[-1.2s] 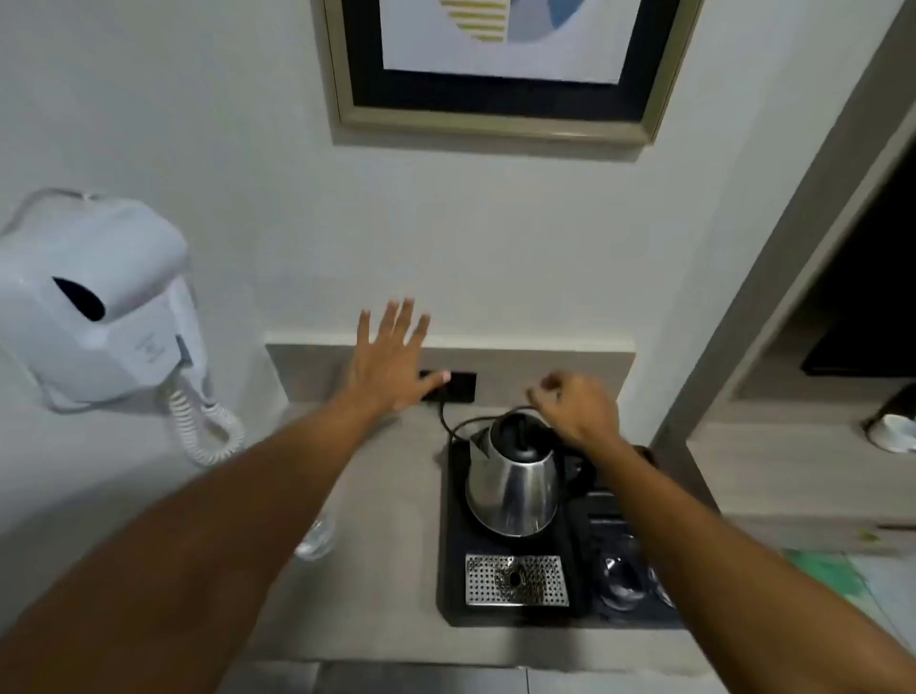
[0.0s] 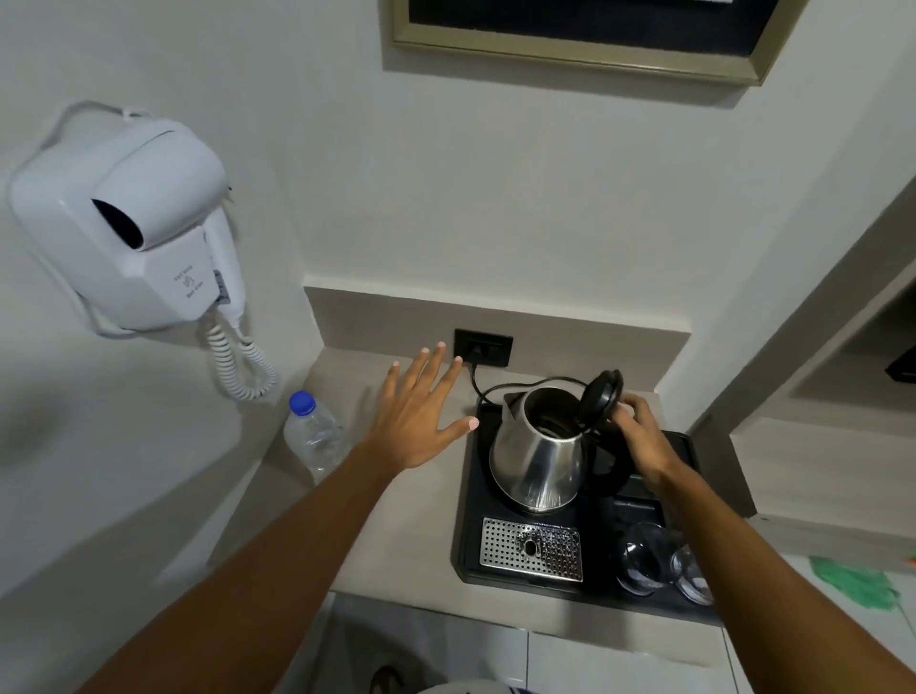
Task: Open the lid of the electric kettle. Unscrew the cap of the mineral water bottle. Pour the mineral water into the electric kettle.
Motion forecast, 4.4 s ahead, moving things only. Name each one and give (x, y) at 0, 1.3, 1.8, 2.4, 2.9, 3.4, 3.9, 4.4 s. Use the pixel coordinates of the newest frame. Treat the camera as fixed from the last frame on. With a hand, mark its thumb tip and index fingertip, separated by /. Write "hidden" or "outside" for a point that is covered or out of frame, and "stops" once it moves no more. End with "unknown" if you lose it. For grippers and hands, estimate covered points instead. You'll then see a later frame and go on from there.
stainless steel electric kettle: (541, 454) (387, 423) (387, 421) (390, 422) (394, 421) stops
clear plastic water bottle: (319, 441) (319, 441) (319, 441) (314, 435) (310, 429) (301, 455) (292, 466) (285, 469)
blue bottle cap: (302, 403) (283, 385) (276, 521) (269, 520) stops
left hand: (474, 418)/(456, 356) (289, 385)/(295, 376) (277, 522)/(278, 526) (344, 476)/(318, 424) (344, 452)/(326, 417) (356, 451)/(336, 435) (349, 461)/(337, 438) (345, 463)/(333, 439)
right hand: (606, 398)/(606, 401) (437, 386)/(454, 401) (438, 387)/(457, 391) (438, 388)/(478, 380) stops

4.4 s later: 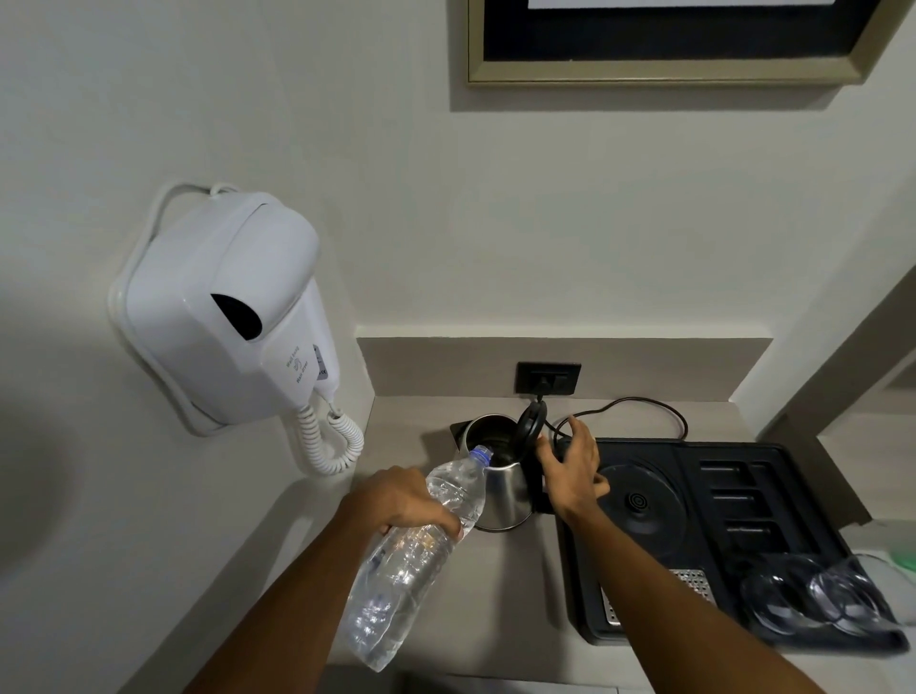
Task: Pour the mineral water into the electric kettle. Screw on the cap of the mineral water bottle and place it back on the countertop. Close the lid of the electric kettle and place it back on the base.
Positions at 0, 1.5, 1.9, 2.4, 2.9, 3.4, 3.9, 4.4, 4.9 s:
stainless steel electric kettle: (499, 481) (491, 476) (490, 476) (490, 476) (489, 476) (498, 464) (502, 469) (614, 470) (679, 497)
clear plastic water bottle: (415, 558) (410, 522) (416, 527) stops
blue bottle cap: (380, 611) (380, 611) (378, 620) (399, 483) stops
left hand: (467, 537)/(433, 506) (442, 546)/(402, 499) (388, 620)/(380, 597) (417, 490)/(403, 486) (428, 502)/(418, 490) (532, 487)/(482, 433) (532, 500)/(489, 446) (607, 454)/(582, 395) (675, 479)/(642, 426)
right hand: (536, 433)/(568, 417) (539, 434)/(564, 417) (539, 433)/(564, 416) (541, 435)/(564, 418) (532, 433)/(560, 416) (486, 434)/(540, 413) (526, 475)/(541, 468) (659, 461)/(664, 446) (728, 472)/(718, 452)

